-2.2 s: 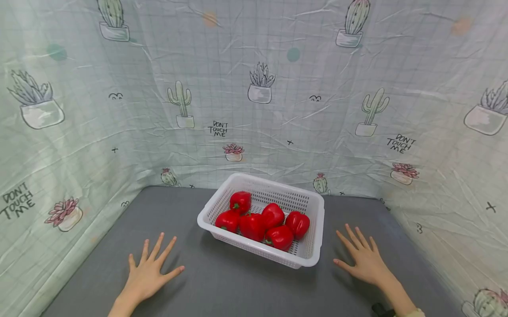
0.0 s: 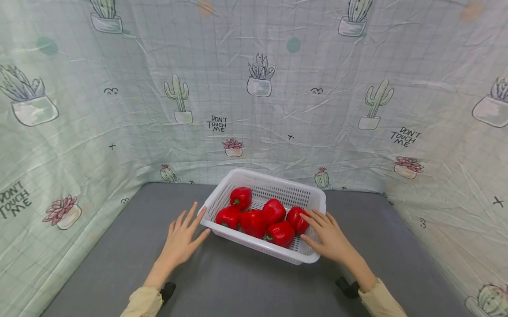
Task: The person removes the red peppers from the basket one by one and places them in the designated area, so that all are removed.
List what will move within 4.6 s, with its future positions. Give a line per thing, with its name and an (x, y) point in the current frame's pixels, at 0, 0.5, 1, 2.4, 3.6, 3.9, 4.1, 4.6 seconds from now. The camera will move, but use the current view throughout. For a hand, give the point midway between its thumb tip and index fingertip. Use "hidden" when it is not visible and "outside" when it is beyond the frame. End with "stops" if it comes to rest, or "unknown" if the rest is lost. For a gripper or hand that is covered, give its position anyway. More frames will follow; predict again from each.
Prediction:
red bell pepper: (280, 233) (280, 233) (280, 233) (279, 234) (282, 229) (283, 227) (284, 226) (291, 221)
left hand: (205, 221) (210, 214) (215, 211) stops
right hand: (300, 228) (289, 225) (281, 221) (276, 238) (275, 229) (276, 227) (277, 227) (286, 223)

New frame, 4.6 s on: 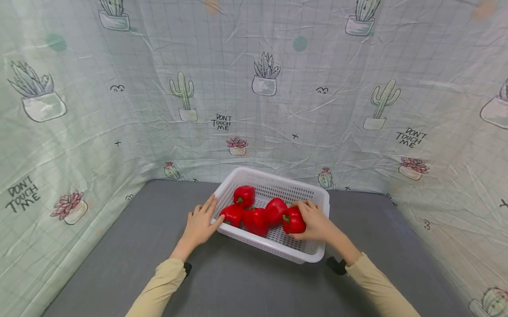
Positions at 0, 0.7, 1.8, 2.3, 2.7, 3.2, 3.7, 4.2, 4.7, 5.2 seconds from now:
red bell pepper: (294, 220) (307, 223) (328, 211) (339, 209) (345, 204) (348, 199) (349, 196) (347, 196) (344, 197) (342, 199)
right hand: (289, 222) (301, 222) (324, 212) (337, 209) (343, 203) (346, 195) (347, 193) (346, 191) (342, 194) (339, 196)

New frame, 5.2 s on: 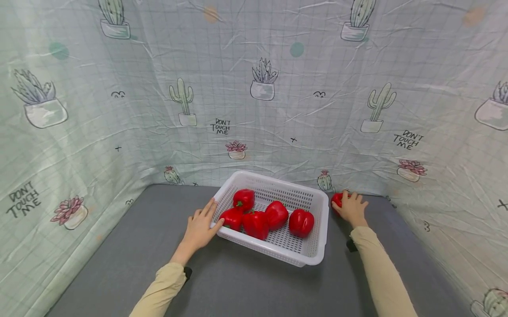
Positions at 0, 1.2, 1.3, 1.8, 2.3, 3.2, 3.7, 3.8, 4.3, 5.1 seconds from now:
right hand: (338, 198) (339, 202) (339, 202) (339, 201) (341, 200) (327, 210) (318, 221) (315, 222) (300, 221) (298, 213)

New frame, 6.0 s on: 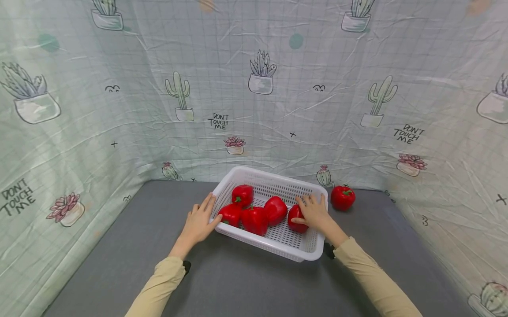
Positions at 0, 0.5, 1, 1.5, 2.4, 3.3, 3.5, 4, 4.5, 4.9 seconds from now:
red bell pepper: (298, 218) (297, 220) (298, 226) (296, 227) (292, 220) (303, 213) (306, 213) (318, 211) (327, 211) (333, 212)
right hand: (294, 210) (292, 216) (286, 221) (287, 226) (286, 221) (296, 214) (300, 214) (310, 213) (321, 212) (328, 212)

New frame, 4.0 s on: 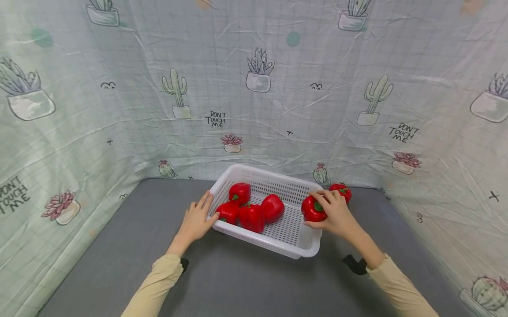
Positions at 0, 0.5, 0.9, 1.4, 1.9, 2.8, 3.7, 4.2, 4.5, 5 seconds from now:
red bell pepper: (314, 209) (324, 209) (330, 209) (335, 211) (342, 210) (356, 207) (362, 202) (363, 199) stops
right hand: (307, 210) (318, 210) (324, 210) (330, 212) (335, 211) (350, 206) (359, 201) stops

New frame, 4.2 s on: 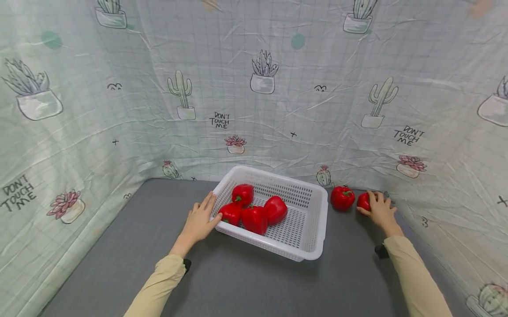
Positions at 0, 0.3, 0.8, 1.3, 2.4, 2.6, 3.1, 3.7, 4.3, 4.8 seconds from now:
right hand: (363, 200) (361, 199) (360, 201) (363, 203) (361, 203) (362, 203) (360, 205) (349, 208) (334, 215) (313, 221)

